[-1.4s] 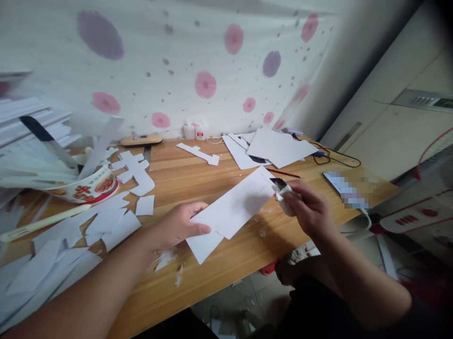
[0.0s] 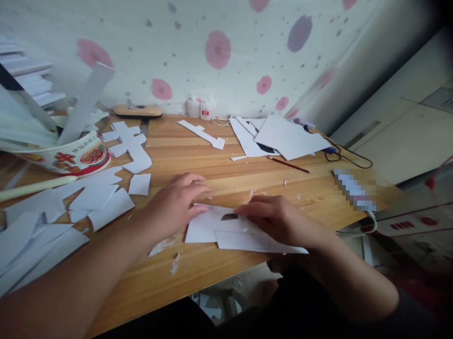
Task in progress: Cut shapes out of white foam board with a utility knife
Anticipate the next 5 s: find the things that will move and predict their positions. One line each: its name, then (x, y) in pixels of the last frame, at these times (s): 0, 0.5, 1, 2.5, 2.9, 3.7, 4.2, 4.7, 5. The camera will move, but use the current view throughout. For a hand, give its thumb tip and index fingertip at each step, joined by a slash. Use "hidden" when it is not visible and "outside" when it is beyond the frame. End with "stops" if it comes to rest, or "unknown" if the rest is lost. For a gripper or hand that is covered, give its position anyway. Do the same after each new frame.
long white foam board with pencil outline: (239, 234) (228, 222) (228, 221) (228, 220) (231, 220) (238, 225) (242, 224) (245, 226) (238, 222)
utility knife blade with tissue-wrapped grip: (242, 220) (225, 226) (223, 228) (218, 231) (224, 230) (248, 232) (256, 233) (292, 233) (274, 215)
left hand: (210, 211)/(213, 196) (208, 245)/(219, 221) (208, 245)/(219, 222) (206, 238)/(217, 219) (207, 240)/(216, 218) (206, 241)/(218, 214) (206, 240)/(218, 213) (210, 249)/(218, 215) (210, 255)/(224, 224)
right hand: (254, 217)/(235, 214) (245, 231)/(227, 227) (241, 238)/(226, 233) (245, 239)/(228, 234) (249, 239)/(231, 232) (276, 251)/(250, 231) (283, 250)/(258, 231) (293, 232)/(281, 214) (270, 212)/(263, 195)

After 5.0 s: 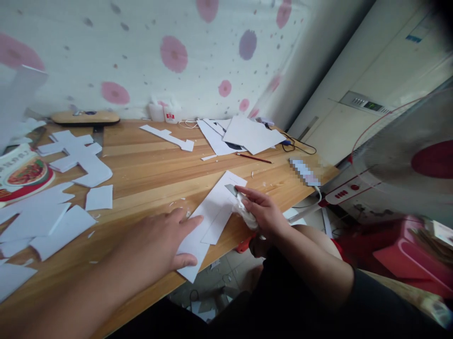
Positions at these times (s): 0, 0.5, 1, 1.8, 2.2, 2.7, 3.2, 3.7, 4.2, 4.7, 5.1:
long white foam board with pencil outline: (212, 217) (209, 211) (211, 209) (212, 211) (211, 213) (212, 214) (209, 213) (217, 195) (197, 185) (199, 187) (202, 185)
utility knife blade with tissue-wrapped grip: (241, 203) (230, 208) (223, 206) (222, 206) (220, 206) (231, 211) (239, 212) (257, 179) (230, 202) (227, 207) (229, 206)
small rectangular white foam offcut: hidden hidden hidden hidden hidden hidden hidden hidden (209, 198) (207, 206) (210, 208)
left hand: (188, 253)/(199, 222) (202, 248)/(212, 219) (204, 250)/(213, 220) (204, 251)/(213, 220) (206, 248)/(212, 218) (206, 249)/(210, 223) (206, 234)/(205, 202) (215, 186)/(207, 187) (196, 176)/(193, 176) (197, 176)/(194, 181) (211, 190)/(204, 185)
right hand: (237, 201)/(232, 188) (241, 211)/(225, 202) (238, 213)/(221, 204) (239, 216)/(222, 205) (239, 216)/(223, 206) (250, 227)/(232, 210) (240, 209)/(230, 198) (259, 177)/(251, 166) (218, 190)/(216, 192) (218, 190)/(215, 197) (218, 191)/(213, 194)

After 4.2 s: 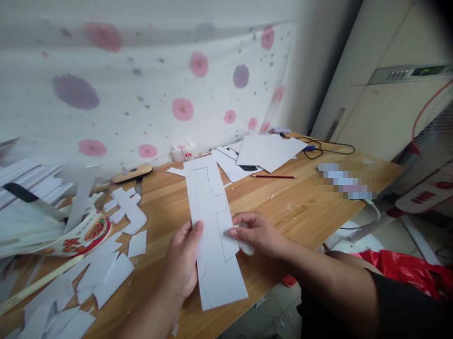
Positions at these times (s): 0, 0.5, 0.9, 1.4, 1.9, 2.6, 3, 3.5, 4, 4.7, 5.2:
long white foam board with pencil outline: (210, 226) (210, 230) (212, 229) (210, 230) (180, 216) (198, 221) (200, 246) (201, 242) (210, 239) (182, 259) (182, 259)
utility knife blade with tissue-wrapped grip: (244, 245) (241, 253) (243, 250) (243, 248) (247, 203) (239, 234) (243, 235) (264, 231) (286, 233) (257, 257) (251, 261)
small rectangular white foam offcut: (228, 234) (226, 244) (230, 246) (232, 247) (245, 215) (236, 219) (235, 221) stops
left hand: (206, 220)/(206, 217) (204, 222)/(206, 224) (219, 237)/(216, 228) (219, 237)/(215, 228) (188, 215)/(184, 213) (212, 222)/(205, 207) (208, 224)/(206, 213) (206, 223)/(204, 214) (214, 227)/(198, 205) (201, 237)/(205, 238) (205, 245)/(198, 253)
right hand: (227, 234)/(230, 231) (226, 236)/(228, 239) (227, 235)/(227, 235) (227, 228)/(232, 229) (242, 200)/(248, 207) (236, 229)/(234, 230) (254, 238)/(238, 225) (263, 220)/(256, 213) (283, 220)/(271, 215) (248, 243)/(219, 247) (234, 238)/(227, 291)

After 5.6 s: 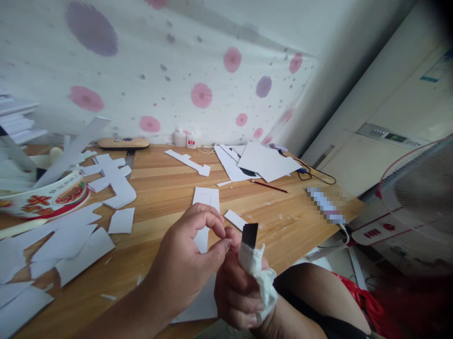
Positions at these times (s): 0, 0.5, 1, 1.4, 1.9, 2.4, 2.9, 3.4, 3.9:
utility knife blade with tissue-wrapped grip: (253, 261) (251, 260) (262, 251) (251, 260) (244, 261) (242, 262) (236, 250) (246, 226) (241, 214)
left hand: (221, 236)/(222, 241) (221, 234)/(222, 241) (222, 231)/(223, 231) (228, 241)/(238, 239) (225, 240)/(234, 243) (224, 240)/(232, 244) (192, 195)/(190, 189) (228, 235)/(226, 231) (231, 241)/(232, 246)
right hand: (230, 238)/(213, 294) (247, 235)/(230, 242) (250, 229)/(244, 226) (224, 250)/(220, 301) (210, 258)/(216, 311) (207, 266)/(201, 307) (244, 240)/(232, 205) (246, 227)/(225, 228) (246, 221)/(225, 235)

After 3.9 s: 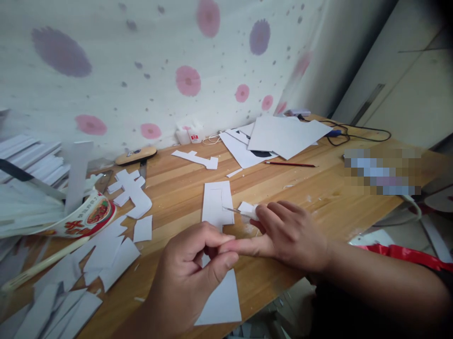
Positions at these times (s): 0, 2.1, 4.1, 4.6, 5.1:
long white foam board with pencil outline: (214, 221) (214, 221) (214, 221) (212, 247) (223, 248)
utility knife blade with tissue-wrapped grip: (244, 213) (264, 200) (285, 224) (236, 207) (271, 201)
right hand: (256, 218)/(219, 248) (270, 202)/(260, 174) (294, 219)/(283, 169) (241, 199)/(242, 178) (273, 203)/(268, 174)

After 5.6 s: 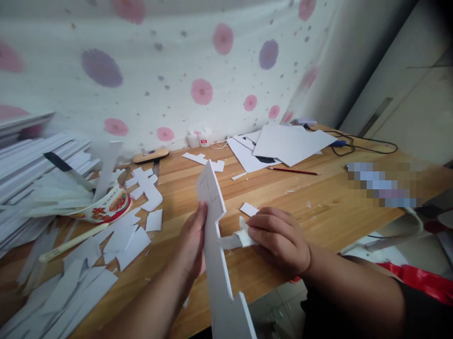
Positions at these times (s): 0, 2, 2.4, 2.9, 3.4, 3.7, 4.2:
long white foam board with pencil outline: (216, 250) (209, 245) (210, 247) (212, 251) (214, 248) (215, 246) (225, 241)
utility knife blade with tissue-wrapped grip: (242, 238) (224, 245) (233, 228) (227, 231) (240, 240) (270, 199) (275, 199)
left hand: (210, 198)/(218, 216) (203, 204)/(207, 221) (203, 204)/(210, 221) (207, 207)/(211, 221) unknown
right hand: (253, 237)/(245, 238) (237, 237)/(232, 244) (230, 229)/(234, 232) (226, 230)/(231, 234) (239, 241)/(244, 241) (268, 197)/(274, 202) (275, 198)/(279, 204)

